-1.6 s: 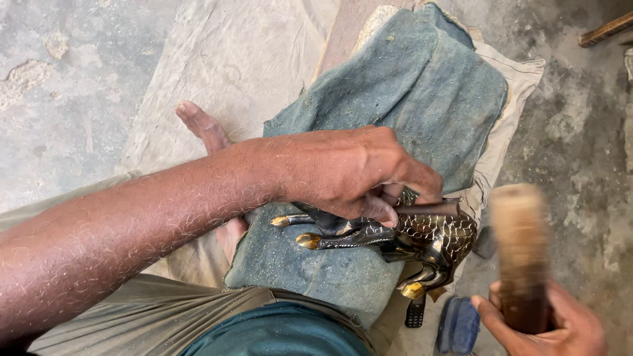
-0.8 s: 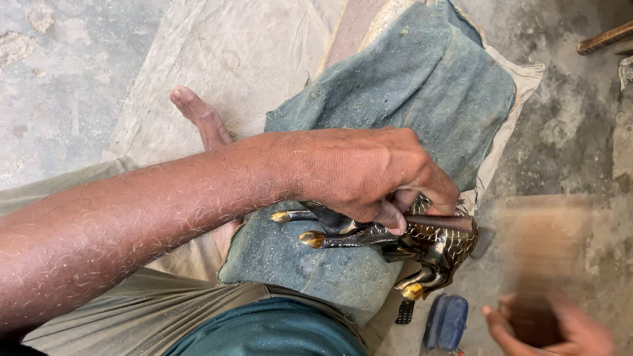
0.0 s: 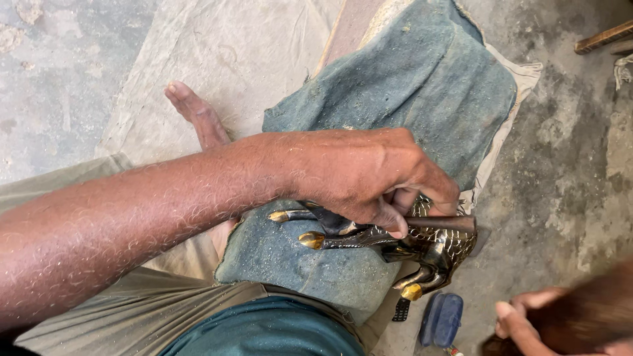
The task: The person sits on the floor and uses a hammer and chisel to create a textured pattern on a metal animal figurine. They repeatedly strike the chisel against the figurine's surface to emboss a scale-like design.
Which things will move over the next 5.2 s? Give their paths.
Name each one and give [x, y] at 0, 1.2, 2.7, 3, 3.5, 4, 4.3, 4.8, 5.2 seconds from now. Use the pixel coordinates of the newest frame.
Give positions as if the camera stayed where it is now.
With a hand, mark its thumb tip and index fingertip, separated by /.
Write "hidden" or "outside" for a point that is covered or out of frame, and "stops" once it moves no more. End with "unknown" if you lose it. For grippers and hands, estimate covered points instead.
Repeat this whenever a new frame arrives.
wooden mallet stick: [579, 316] [551, 342] [484, 267] [493, 267] [482, 281] [499, 299] [493, 310] [452, 285] [474, 304]
metal chisel: [438, 223] [443, 219] [411, 228] [408, 216] [403, 225] [410, 219] [404, 220] [413, 226] [436, 202]
left hand: [401, 244]/[443, 221] [410, 247]/[432, 223] [385, 225]/[434, 220] [381, 221]/[443, 208] [377, 210]/[423, 212] [401, 205]/[449, 208] [389, 193]/[438, 209] [410, 214]/[451, 221] [408, 228]/[439, 193]
right hand: [508, 309]/[520, 304] [531, 311]/[547, 309] [436, 296]/[446, 279] [415, 306]/[439, 295] [435, 300]/[445, 301] [414, 308]/[437, 303] [401, 300]/[415, 296] [398, 304]/[404, 301] [396, 309]/[411, 287]

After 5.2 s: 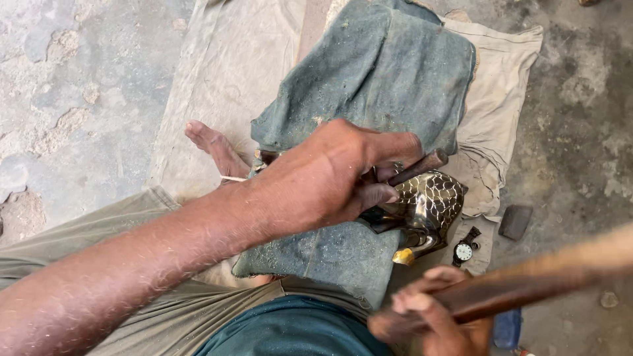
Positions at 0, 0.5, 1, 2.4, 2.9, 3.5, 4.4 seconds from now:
wooden mallet stick: [514, 284] [558, 250] [493, 198] [522, 189] [604, 157] [590, 155] [591, 206]
metal chisel: [415, 169] [413, 173] [404, 170] [401, 170] stops
left hand: [395, 199]/[416, 159] [390, 199]/[428, 160] [383, 199]/[408, 154] [383, 198]/[402, 154] [383, 200]/[407, 156] [378, 202]/[404, 162] [374, 203]/[399, 158]
right hand: [428, 300]/[442, 276] [489, 264]/[506, 245] [517, 256]/[519, 224] [565, 247]/[563, 219] [595, 215]/[580, 195] [555, 236]/[565, 211] [536, 241]/[537, 213]

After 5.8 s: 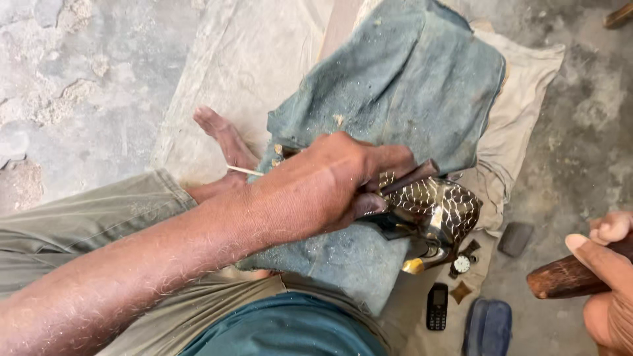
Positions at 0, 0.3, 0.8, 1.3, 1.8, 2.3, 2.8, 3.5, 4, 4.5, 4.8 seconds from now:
wooden mallet stick: [579, 274] [591, 183] [519, 202] [559, 188] [596, 244] [613, 238] [506, 224] [388, 300] [398, 287] [552, 288] [598, 305]
metal chisel: [408, 179] [408, 179] [406, 180] [404, 182] [407, 188] [411, 202] [396, 220] [329, 346] [337, 274] [422, 194] [426, 198]
left hand: [382, 209]/[411, 168] [381, 209]/[412, 168] [383, 212]/[409, 175] [383, 211]/[418, 171] [381, 216]/[417, 175] [381, 219]/[428, 182] [364, 220]/[408, 201] outside [342, 308]/[343, 288] [387, 206]/[423, 198] [391, 219]/[441, 204]
right hand: [570, 249]/[584, 239] [539, 264]/[559, 235] [526, 265]/[534, 235] [526, 261]/[539, 234] [538, 257]/[562, 231] [536, 262]/[548, 246] [515, 276]/[525, 255] [370, 289]/[380, 269] [379, 288]/[390, 270] [473, 308]/[499, 291] [487, 338]/[510, 313]

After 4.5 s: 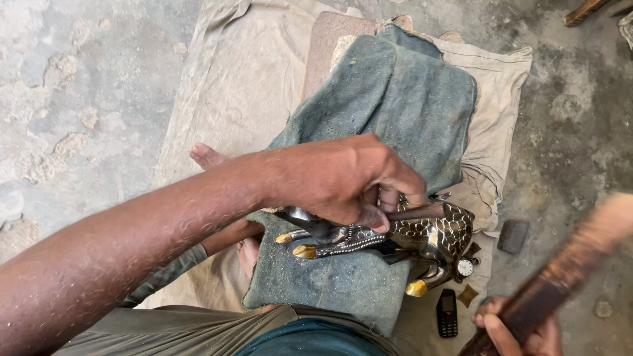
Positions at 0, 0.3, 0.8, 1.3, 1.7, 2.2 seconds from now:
wooden mallet stick: [554, 282] [600, 295] [550, 287] [618, 283] [590, 265] [603, 294]
metal chisel: [415, 213] [420, 215] [415, 234] [418, 229] [420, 224] [420, 213]
left hand: [384, 228]/[418, 217] [389, 240]/[435, 220] [389, 249]/[446, 225] [389, 243]/[434, 220] [391, 241]/[443, 216] [387, 236]/[433, 213]
right hand: [482, 311]/[505, 291] [499, 340]/[518, 312] [535, 321]/[551, 314] [529, 325]/[546, 324] [527, 308]/[551, 320] [519, 305]/[538, 298]

